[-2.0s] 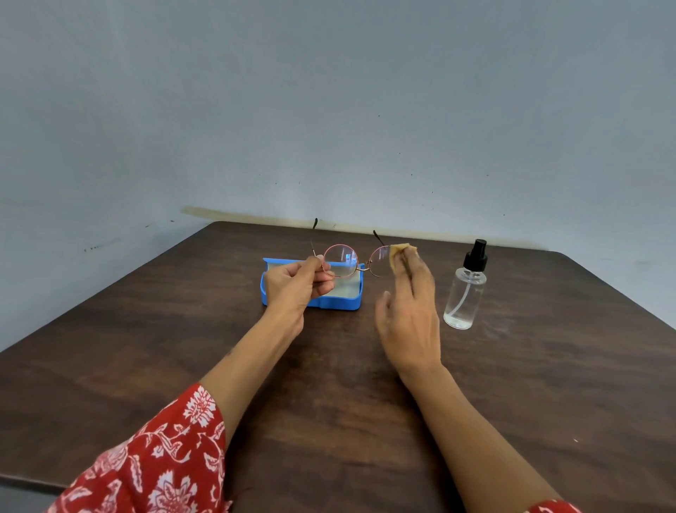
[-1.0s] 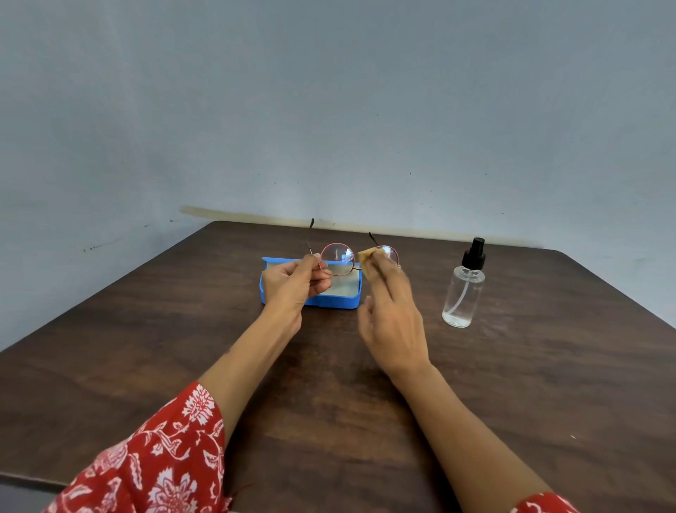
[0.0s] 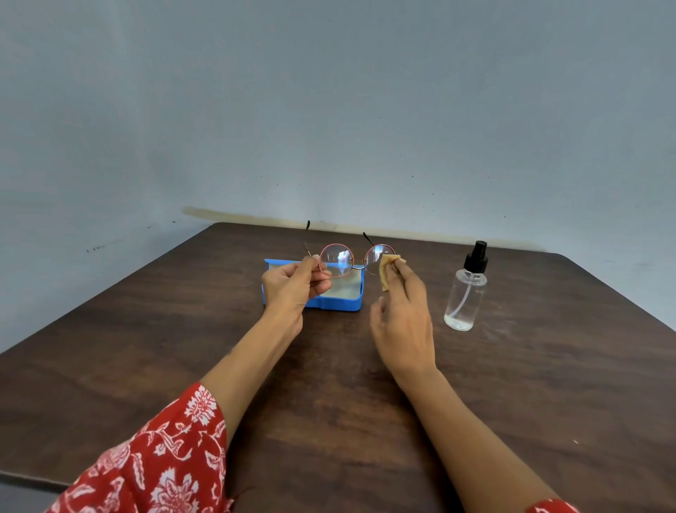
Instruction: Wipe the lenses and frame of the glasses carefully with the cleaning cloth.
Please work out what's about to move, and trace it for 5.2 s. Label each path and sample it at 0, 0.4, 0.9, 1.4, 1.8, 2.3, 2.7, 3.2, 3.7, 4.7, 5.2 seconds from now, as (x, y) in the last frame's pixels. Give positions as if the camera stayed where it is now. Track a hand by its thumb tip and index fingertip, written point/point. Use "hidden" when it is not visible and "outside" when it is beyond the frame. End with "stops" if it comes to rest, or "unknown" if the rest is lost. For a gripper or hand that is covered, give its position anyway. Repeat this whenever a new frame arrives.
yellow cleaning cloth: (387, 265) (380, 266) (360, 264) (380, 261) (388, 264) (379, 264) (369, 264) (373, 263) (392, 264) (372, 264) (393, 264)
right hand: (384, 300)/(388, 263) (380, 301)/(382, 264) (368, 303)/(363, 266) (380, 297)/(382, 261) (385, 300)/(390, 261) (377, 304)/(381, 263) (371, 302)/(370, 265) (375, 300)/(374, 262) (387, 301)/(392, 258) (373, 302)/(377, 261) (384, 300)/(392, 256)

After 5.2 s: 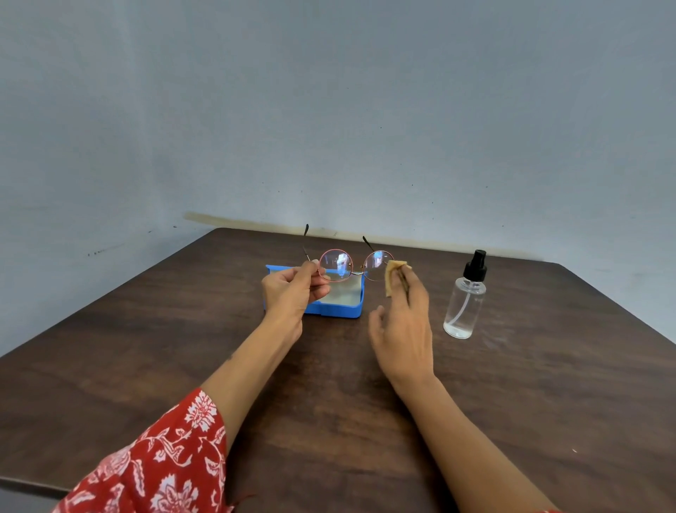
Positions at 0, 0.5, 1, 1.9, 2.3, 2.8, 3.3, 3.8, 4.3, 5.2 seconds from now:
round wire-frame eyeglasses: (358, 271) (357, 271) (362, 271) (363, 268) (362, 270) (359, 265) (367, 274) (374, 288) (362, 305) (364, 323)
yellow cleaning cloth: (393, 271) (375, 273) (361, 269) (361, 267) (368, 264) (356, 272) (411, 301) (413, 292) (405, 300) (410, 296)
left hand: (317, 262)/(323, 269) (316, 263)/(322, 269) (320, 264)/(328, 272) (320, 263)/(326, 269) (321, 264)/(327, 271) (316, 260)/(323, 267) (329, 254)/(330, 257) (339, 265)/(340, 267) (324, 291)/(324, 288) (325, 314)/(327, 307)
right hand: (384, 306)/(393, 263) (372, 311)/(375, 272) (366, 312)/(363, 271) (369, 307)/(365, 269) (374, 303)/(372, 266) (367, 306)/(357, 272) (418, 298)/(415, 293) (441, 292)/(417, 285) (408, 300)/(410, 292) (405, 298)/(418, 284)

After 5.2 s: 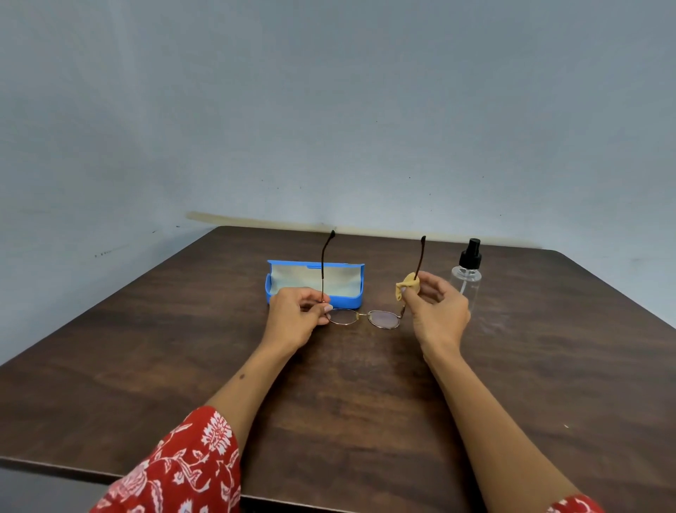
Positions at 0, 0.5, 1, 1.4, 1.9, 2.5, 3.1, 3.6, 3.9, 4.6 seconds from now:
yellow cleaning cloth: (408, 286) (413, 280) (412, 281) (411, 281) (408, 288) (411, 277) (407, 290) (413, 275) (411, 280) (424, 245)
right hand: (402, 287)/(415, 273) (409, 282)/(428, 265) (407, 283)/(418, 266) (407, 281)/(414, 266) (403, 289)/(408, 273) (406, 277)/(417, 260) (404, 289)/(411, 272) (409, 280)/(419, 261) (408, 281)/(416, 264) (419, 248)/(428, 228)

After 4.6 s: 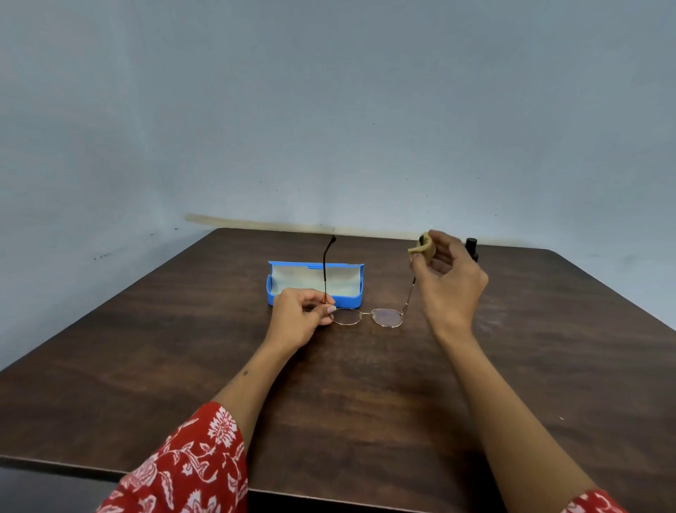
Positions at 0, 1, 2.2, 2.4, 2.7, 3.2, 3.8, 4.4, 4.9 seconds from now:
yellow cleaning cloth: (423, 248) (344, 278) (330, 282) (330, 261) (329, 265) (327, 252) (326, 268) (328, 264) (328, 253)
right hand: (417, 250)/(427, 231) (341, 288)/(344, 260) (325, 287)/(324, 271) (324, 269)/(323, 254) (324, 272)/(323, 258) (321, 257)/(323, 246) (321, 275)/(319, 260) (322, 268)/(323, 254) (322, 258)/(323, 246)

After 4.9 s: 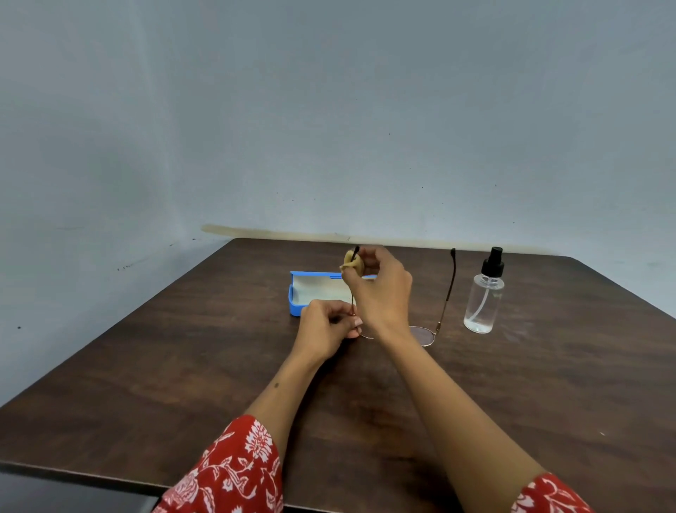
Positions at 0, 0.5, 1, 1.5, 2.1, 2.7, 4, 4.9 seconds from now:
round wire-frame eyeglasses: (394, 329) (394, 330) (394, 329) (394, 331) (394, 331) (393, 332) (395, 329) (450, 351)
yellow cleaning cloth: (353, 262) (353, 264) (353, 259) (353, 265) (353, 289) (352, 259) (444, 328) (499, 346)
left hand: (352, 322)/(359, 319) (351, 322)/(359, 318) (352, 321)/(359, 319) (350, 324)/(357, 320) (350, 323)/(360, 317) (349, 324)/(357, 321) (359, 317)/(362, 314) (412, 339)/(412, 333)
right hand: (347, 267)/(348, 255) (348, 269)/(349, 257) (348, 263)/(350, 251) (348, 271)/(349, 257) (347, 295)/(348, 279) (346, 263)/(349, 251) (438, 326)/(437, 325) (495, 341)/(493, 336)

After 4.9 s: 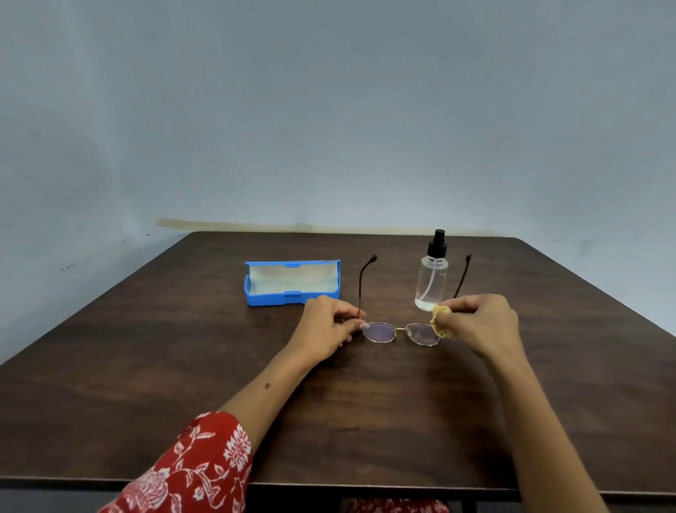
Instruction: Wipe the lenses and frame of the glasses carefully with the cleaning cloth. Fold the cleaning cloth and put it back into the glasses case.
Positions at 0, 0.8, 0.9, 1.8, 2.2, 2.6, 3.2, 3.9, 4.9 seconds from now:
yellow cleaning cloth: (440, 320) (374, 325) (350, 329) (305, 325) (286, 330) (275, 314) (261, 337) (280, 282) (290, 289)
left hand: (365, 321)/(366, 315) (344, 312)/(347, 309) (337, 317)/(345, 312) (298, 318)/(296, 300) (286, 305)/(281, 311) (255, 297)/(281, 308) (227, 343)/(237, 326) (260, 276)/(244, 279) (256, 287)/(248, 280)
right hand: (437, 316)/(435, 311) (381, 337)/(373, 301) (358, 344)/(346, 311) (303, 305)/(300, 299) (297, 297)/(292, 304) (288, 299)/(286, 298) (288, 341)/(297, 334) (319, 269)/(322, 272) (327, 283)/(326, 276)

